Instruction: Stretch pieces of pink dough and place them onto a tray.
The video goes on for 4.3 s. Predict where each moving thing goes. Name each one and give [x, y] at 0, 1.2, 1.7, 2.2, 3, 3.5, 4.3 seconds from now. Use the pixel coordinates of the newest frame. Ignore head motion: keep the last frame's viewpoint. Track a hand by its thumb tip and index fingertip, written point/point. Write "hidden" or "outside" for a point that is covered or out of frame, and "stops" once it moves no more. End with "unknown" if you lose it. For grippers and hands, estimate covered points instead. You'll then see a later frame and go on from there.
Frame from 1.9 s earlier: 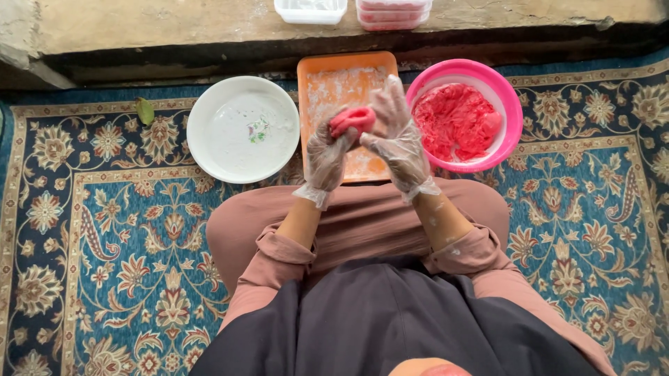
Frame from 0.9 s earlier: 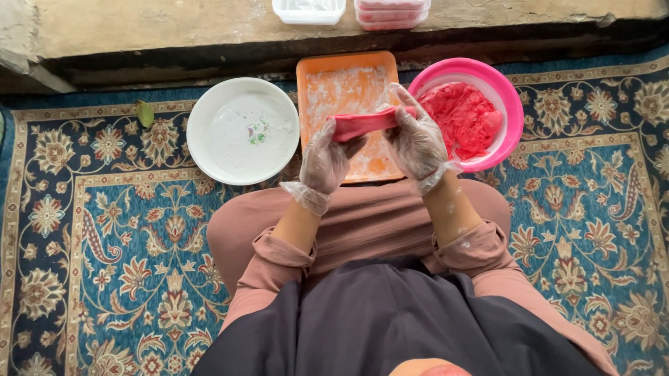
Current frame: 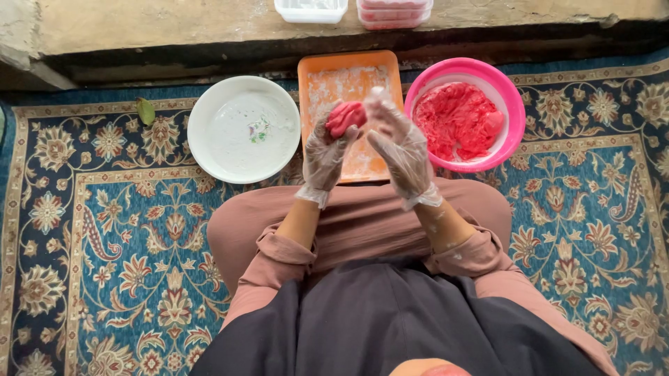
piece of pink dough: [346, 118] [351, 116] [347, 110] [339, 107] [352, 114] [355, 113] [340, 104]
left hand: [357, 129]/[340, 103] [334, 107]/[334, 107] [310, 100]/[317, 106] [355, 114]/[348, 103] [350, 114]/[348, 105] [331, 108]/[331, 102] [330, 107]/[334, 93]
right hand: [364, 137]/[374, 95] [375, 116]/[379, 104] [381, 103]/[384, 95] [361, 111]/[352, 91] [363, 124]/[367, 107] [384, 112]/[388, 100] [348, 131]/[346, 106]

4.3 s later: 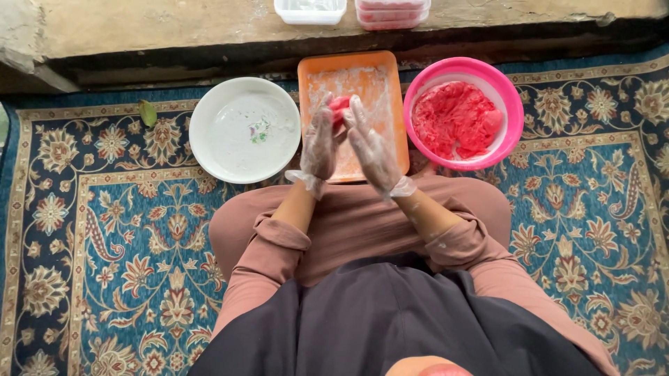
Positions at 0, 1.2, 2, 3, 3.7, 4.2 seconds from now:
piece of pink dough: [340, 107] [356, 127] [355, 117] [338, 109] [349, 123] [353, 122]
left hand: [329, 109]/[333, 96] [361, 131]/[356, 122] [331, 114]/[328, 113] [343, 117]/[330, 95] [350, 129]/[350, 117] [330, 114]/[334, 114]
right hand: [348, 133]/[345, 109] [347, 135]/[354, 119] [388, 117]/[392, 102] [361, 113]/[363, 90] [361, 134]/[364, 116] [380, 123]/[384, 111]

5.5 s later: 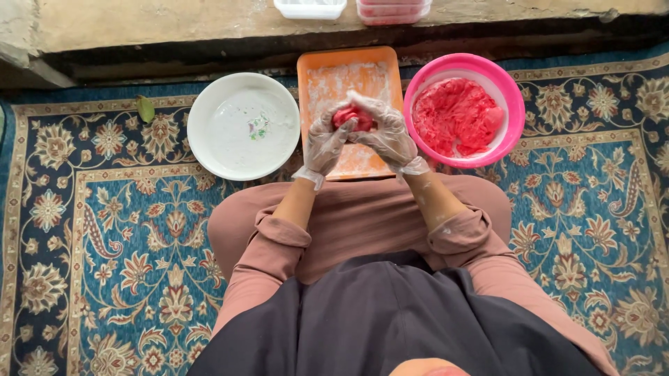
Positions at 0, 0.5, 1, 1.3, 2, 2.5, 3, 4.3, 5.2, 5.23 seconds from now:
piece of pink dough: [352, 118] [352, 115] [350, 108] [357, 98] [343, 106] [354, 118] [354, 114] [355, 125] stops
left hand: [353, 117]/[346, 99] [347, 110]/[347, 112] [321, 100]/[327, 106] [316, 101]/[325, 105] [354, 118]/[339, 93] [354, 122]/[350, 110] [333, 108]/[331, 115] [364, 133]/[348, 91] [342, 119]/[349, 110] [340, 117]/[347, 109]
right hand: [342, 138]/[355, 90] [362, 114]/[366, 104] [384, 101]/[388, 90] [404, 79]/[396, 78] [359, 119]/[368, 90] [345, 127]/[351, 107] [386, 108]/[391, 95] [349, 140]/[351, 97] [375, 122]/[378, 111] [376, 121]/[379, 111]

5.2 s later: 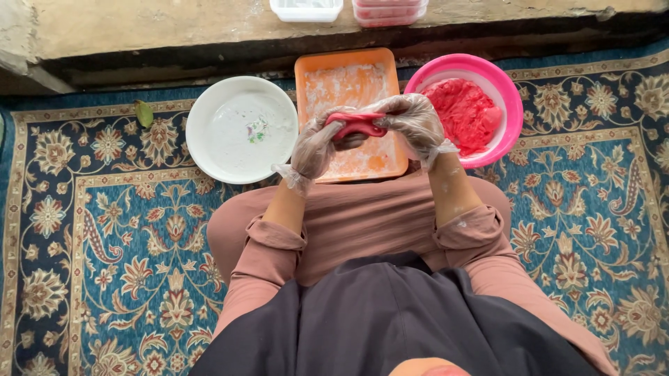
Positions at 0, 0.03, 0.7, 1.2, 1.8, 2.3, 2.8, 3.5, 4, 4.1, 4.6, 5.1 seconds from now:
piece of pink dough: [356, 123] [357, 123] [355, 104] [352, 96] [345, 115] [353, 125] [358, 120] [347, 114] [354, 124] [359, 128] [360, 140] [352, 124]
left hand: [340, 120]/[347, 111] [338, 119]/[345, 110] [316, 114]/[326, 102] [331, 117]/[331, 94] [342, 116]/[333, 89] [354, 128]/[358, 112] [329, 118]/[333, 113] [359, 128]/[340, 96] [351, 127]/[350, 100] [353, 133]/[358, 111] [362, 149]/[370, 125] [356, 137]/[335, 91]
right hand: [373, 123]/[376, 112] [374, 122]/[377, 112] [393, 102]/[391, 99] [390, 104]/[374, 86] [359, 115]/[380, 73] [355, 129]/[356, 114] [385, 115]/[388, 104] [382, 121]/[371, 95] [351, 135]/[366, 80] [348, 144]/[358, 91] [370, 141]/[371, 131] [366, 127]/[371, 76]

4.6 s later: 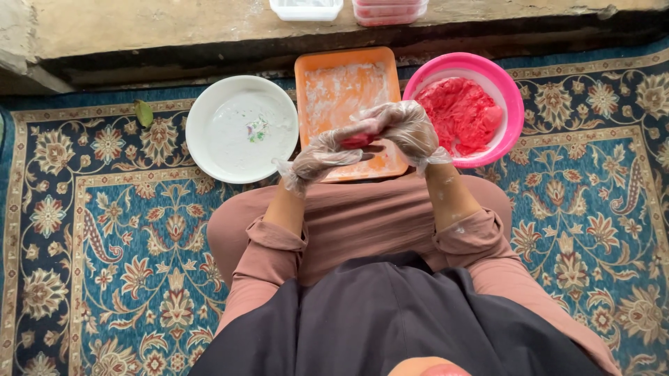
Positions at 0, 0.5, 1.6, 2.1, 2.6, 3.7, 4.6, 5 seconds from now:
piece of pink dough: [359, 139] [351, 123] [361, 116] [363, 98] [342, 113] [351, 127] [358, 125] [360, 115]
left hand: [361, 148]/[369, 124] [355, 136]/[333, 90] [333, 116]/[335, 113] [322, 109]/[337, 104] [345, 115]/[335, 94] [349, 126]/[351, 122] [332, 124]/[331, 120] [322, 117]/[323, 110]
right hand: [369, 140]/[370, 129] [365, 125]/[370, 75] [386, 109]/[394, 87] [429, 85]/[407, 80] [361, 116]/[363, 90] [364, 134]/[364, 117] [390, 124]/[391, 110] [411, 87]/[399, 95]

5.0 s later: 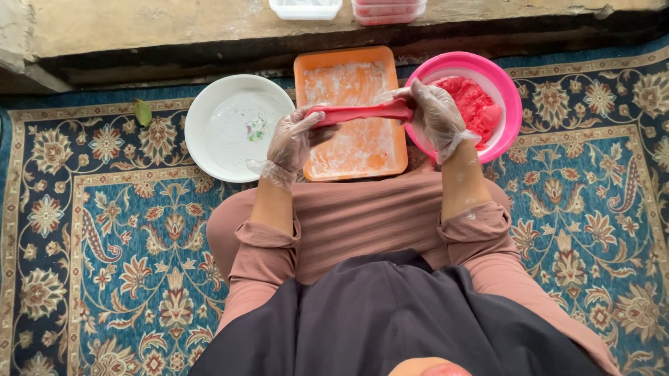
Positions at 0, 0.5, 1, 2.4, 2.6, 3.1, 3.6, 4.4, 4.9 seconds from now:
piece of pink dough: [359, 112] [360, 88] [335, 105] [352, 115] [352, 115] [354, 112] [348, 92] [341, 106] [345, 118]
left hand: [321, 114]/[322, 107] [320, 107]/[327, 95] [341, 110]/[328, 93] [329, 112]/[331, 102] [326, 112]/[328, 104] [311, 106]/[316, 100] [297, 100]/[305, 89] [333, 109]/[327, 91] [344, 122]/[342, 112]
right hand: [410, 84]/[398, 91] [418, 78]/[401, 75] [349, 116]/[350, 91] [374, 110]/[379, 97] [378, 109]/[383, 96] [387, 104]/[389, 94] [409, 72]/[390, 69] [374, 98]/[379, 73] [345, 128]/[349, 109]

